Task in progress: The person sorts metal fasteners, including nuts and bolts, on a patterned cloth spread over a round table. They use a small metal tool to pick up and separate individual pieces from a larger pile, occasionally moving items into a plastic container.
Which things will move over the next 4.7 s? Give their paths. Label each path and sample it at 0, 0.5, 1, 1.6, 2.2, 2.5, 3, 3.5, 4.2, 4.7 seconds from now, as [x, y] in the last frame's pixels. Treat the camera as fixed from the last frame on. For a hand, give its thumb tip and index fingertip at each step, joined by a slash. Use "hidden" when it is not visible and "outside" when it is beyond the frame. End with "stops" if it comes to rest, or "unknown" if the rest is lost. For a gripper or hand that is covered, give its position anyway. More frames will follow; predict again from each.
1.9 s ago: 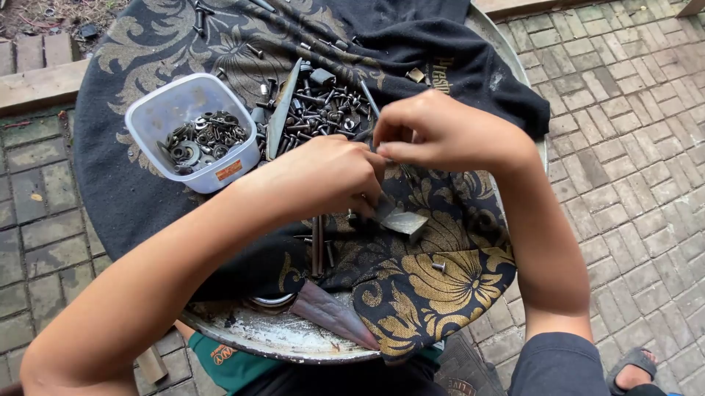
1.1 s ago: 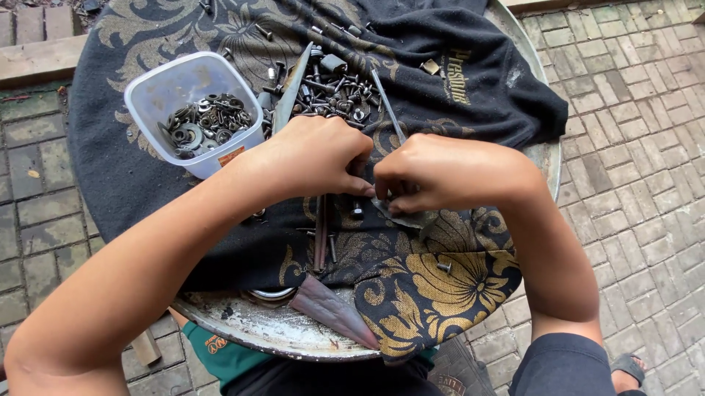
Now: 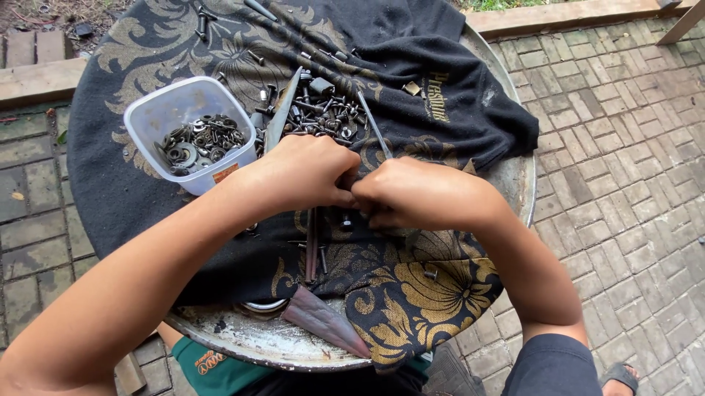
left hand: [357, 198]/[341, 186] [359, 200]/[343, 184] [356, 198]/[344, 183] [355, 204]/[353, 189] [355, 204]/[365, 169] [358, 206]/[363, 167] [357, 204]/[362, 169] [355, 204]/[363, 167] [339, 218]/[333, 198] [350, 222]/[348, 209]
right hand: [370, 223]/[371, 216] [374, 207]/[380, 201] [377, 215]/[377, 209] [372, 223]/[376, 215] [379, 213]/[377, 206] [371, 220]/[374, 213] [370, 229]/[374, 220] [370, 217]/[374, 211] [370, 213]/[374, 209] [370, 208]/[377, 203]

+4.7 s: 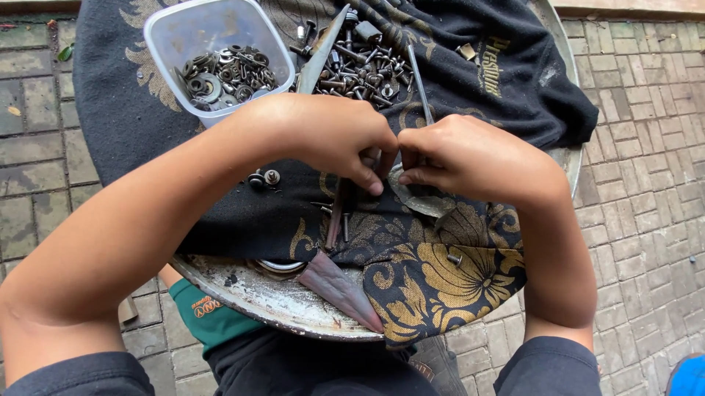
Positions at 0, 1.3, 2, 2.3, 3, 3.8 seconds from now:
thin dark metal rod tool: [421, 86] [482, 92] [419, 132] [429, 126] [426, 130] [428, 134]
left hand: [382, 189]/[380, 175] [368, 191]/[383, 182] [365, 196]/[378, 181] stops
right hand: [406, 177]/[415, 173] [450, 129]/[455, 127] [400, 155]/[402, 142] [408, 145]/[408, 141] [403, 151]/[399, 146] [411, 155]/[401, 152]

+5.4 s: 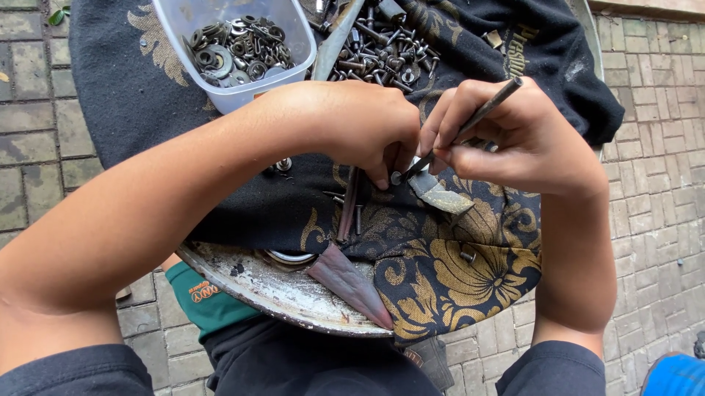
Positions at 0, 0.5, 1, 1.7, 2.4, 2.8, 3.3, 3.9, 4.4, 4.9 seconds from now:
thin dark metal rod tool: [462, 129] [463, 133] [459, 138] [451, 141] [451, 144] [447, 151] [448, 147] [447, 148] [457, 136] [484, 124]
silver hex-head bolt: [397, 178] [396, 177] [395, 177] [395, 176] [396, 174] [401, 172] [403, 173] [414, 172] [416, 169] [412, 166]
left hand: [377, 186]/[393, 173] [376, 185]/[395, 172] [376, 185]/[393, 171] [378, 184]/[393, 172] [379, 187]/[396, 170] [388, 187]/[398, 163] [388, 189]/[397, 166] [406, 188]/[399, 169] [400, 179]/[395, 165] [397, 175]/[404, 162]
right hand: [446, 152]/[443, 148] [451, 160]/[442, 159] [440, 158]/[436, 160] [438, 160]/[433, 163] [438, 166]/[438, 172] [432, 171]/[430, 172] [437, 170]/[433, 168] [435, 169]/[429, 170] [443, 160]/[438, 158] [476, 147]/[465, 149]

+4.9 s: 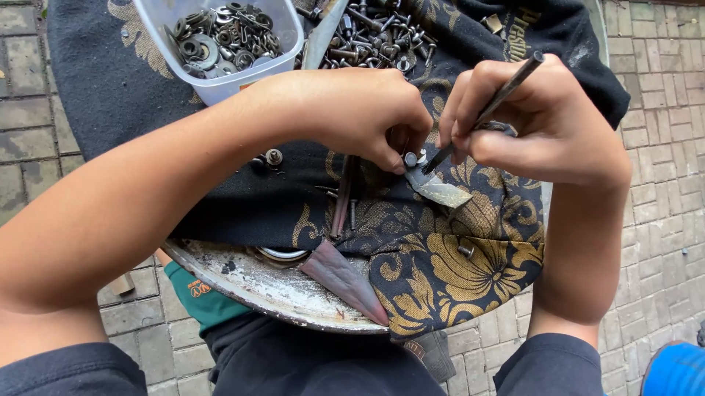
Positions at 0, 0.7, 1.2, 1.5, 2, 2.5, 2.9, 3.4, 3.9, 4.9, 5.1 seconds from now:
thin dark metal rod tool: [483, 113] [471, 121] [459, 122] [457, 133] [459, 136] [480, 120] [471, 127] [483, 117] [501, 107] [475, 120] [470, 122]
right hand: [475, 138]/[463, 140] [460, 141]/[445, 147] [446, 143]/[435, 143] [447, 152]/[435, 157] [438, 156]/[445, 162] [462, 146]/[463, 141] [458, 147]/[452, 150] [463, 139]/[461, 135] [476, 133]/[477, 129] [472, 142]/[448, 144] [466, 142]/[445, 143]

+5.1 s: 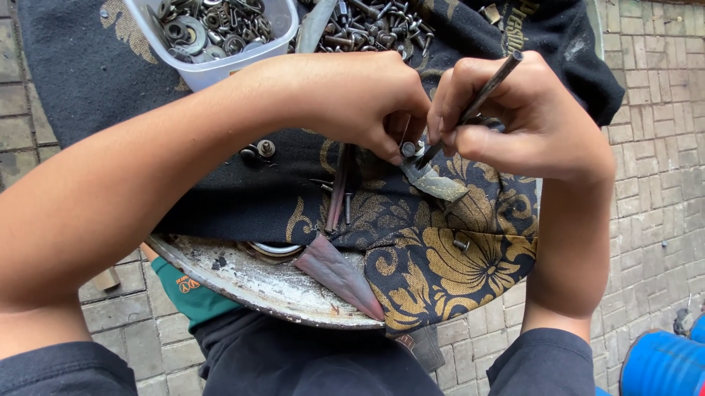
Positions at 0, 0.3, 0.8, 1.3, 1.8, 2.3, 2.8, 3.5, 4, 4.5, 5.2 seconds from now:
thin dark metal rod tool: [468, 111] [464, 108] [462, 102] [501, 83] [458, 100] [466, 83] [471, 83] [474, 68] [482, 64] [518, 35] [481, 40]
silver hex-head bolt: [408, 148] [405, 152] [408, 152] [407, 136] [406, 122] [406, 117] [407, 118] hidden hidden hidden hidden
left hand: [392, 159]/[393, 143] [390, 162]/[399, 145] [392, 164]/[396, 143] [385, 161]/[389, 145] [406, 154]/[403, 102] [406, 149]/[406, 97] [387, 150]/[404, 100] [393, 110]/[395, 91] [401, 101]/[398, 61] [384, 118]/[393, 62] [393, 125]/[396, 70]
right hand: [464, 132]/[443, 133] [458, 129]/[438, 133] [451, 127]/[429, 127] [470, 103]/[477, 99] [436, 125]/[443, 112] [445, 112]/[455, 99] [451, 99]/[450, 87] [467, 55]/[481, 64] [454, 61]/[470, 41] [481, 25]/[518, 2] [478, 15]/[485, 16]

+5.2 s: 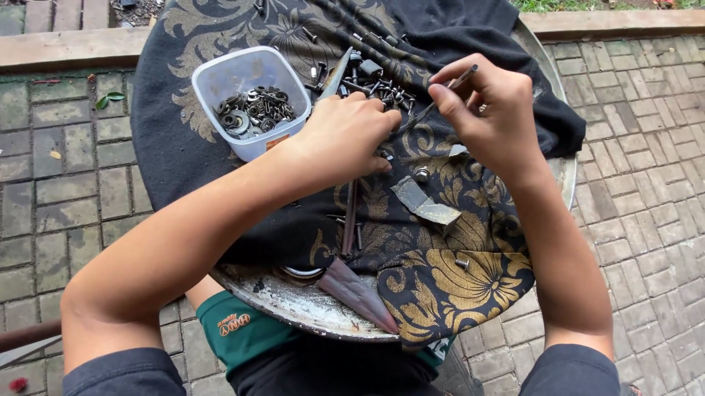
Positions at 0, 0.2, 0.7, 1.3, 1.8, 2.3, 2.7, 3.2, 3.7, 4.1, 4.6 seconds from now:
thin dark metal rod tool: [436, 102] [473, 80] [460, 96] [499, 73] [488, 72] [495, 74] [451, 99] [453, 101] [444, 101] [442, 108] [465, 105]
left hand: [387, 170]/[384, 129] [395, 172]/[384, 136] [396, 177]/[384, 144] [391, 201]/[404, 151] [396, 205]/[404, 158] [396, 201]/[401, 162] [396, 200]/[401, 161] [396, 198]/[401, 160] [396, 198]/[401, 161] [396, 198]/[402, 160] [397, 196]/[407, 157]
right hand: [430, 87]/[435, 87] [474, 64]/[472, 72] [454, 70]/[462, 85] [509, 52]/[495, 71] [479, 55]/[476, 73] [507, 50]/[501, 63] [447, 69]/[457, 89] [450, 68]/[458, 86] [438, 79]/[451, 92] [435, 87]/[447, 80] [474, 59]/[486, 56]

